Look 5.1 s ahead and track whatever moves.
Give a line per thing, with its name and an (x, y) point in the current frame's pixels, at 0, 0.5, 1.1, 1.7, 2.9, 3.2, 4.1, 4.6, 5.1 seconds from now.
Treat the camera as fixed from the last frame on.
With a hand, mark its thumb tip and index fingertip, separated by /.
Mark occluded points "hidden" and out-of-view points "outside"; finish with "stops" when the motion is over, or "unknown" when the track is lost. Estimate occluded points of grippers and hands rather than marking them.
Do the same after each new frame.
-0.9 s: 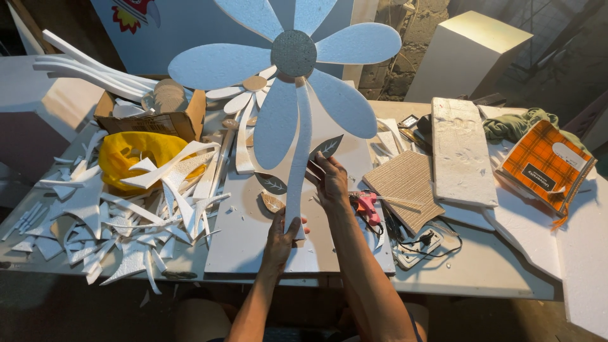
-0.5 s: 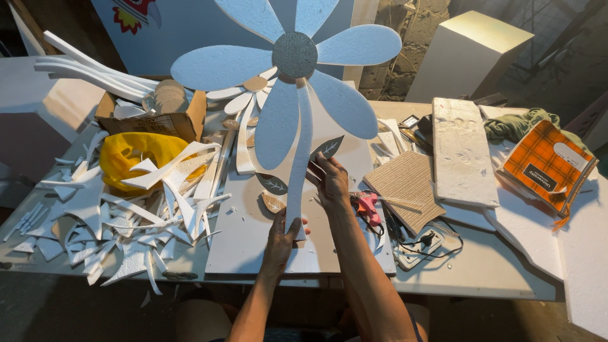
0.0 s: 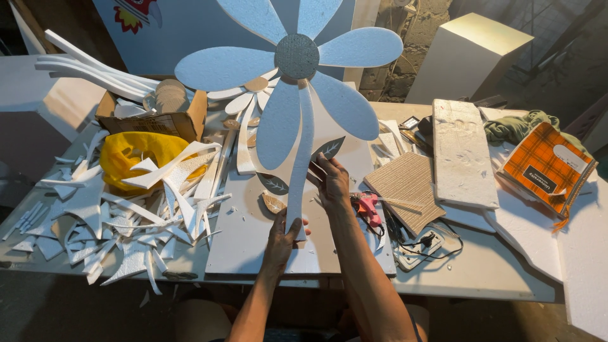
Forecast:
large white foam flower with stem: (299, 84) (300, 84) (303, 90) (305, 108) (291, 134) (295, 138) stops
brown leaf cutout with white veins: (330, 148) (330, 149) (331, 150) (332, 155) (328, 160) (316, 182) (305, 209) stops
pink hot glue gun: (367, 207) (367, 207) (367, 207) (367, 207) (367, 207) (367, 207) (361, 191) (341, 195) (339, 193)
left hand: (299, 218)/(294, 208) (298, 217)/(294, 208) (298, 217)/(295, 209) (301, 217)/(297, 212) (289, 224)/(279, 232) (314, 194)/(306, 194) (300, 202)/(299, 195) stops
right hand: (318, 155)/(316, 152) (317, 155)/(316, 153) (318, 155)/(317, 153) (320, 159)/(319, 160) (316, 168)/(328, 167) (313, 191)/(315, 186) (353, 200)/(357, 197) (334, 194)/(337, 201) (330, 192)/(336, 203)

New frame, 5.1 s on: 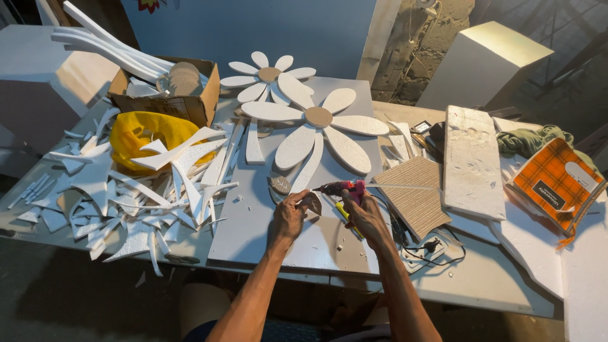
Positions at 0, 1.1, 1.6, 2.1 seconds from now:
brown leaf cutout with white veins: (311, 202) (315, 194) (359, 189) (351, 174)
pink hot glue gun: (350, 191) (379, 201) (391, 211) (391, 211)
left hand: (306, 200)/(305, 192) (305, 190)/(303, 190) (327, 192)/(317, 193) (307, 200)/(297, 207)
right hand: (341, 190)/(345, 201) (374, 202)/(377, 217) (353, 187)/(347, 190) (346, 173)/(345, 175)

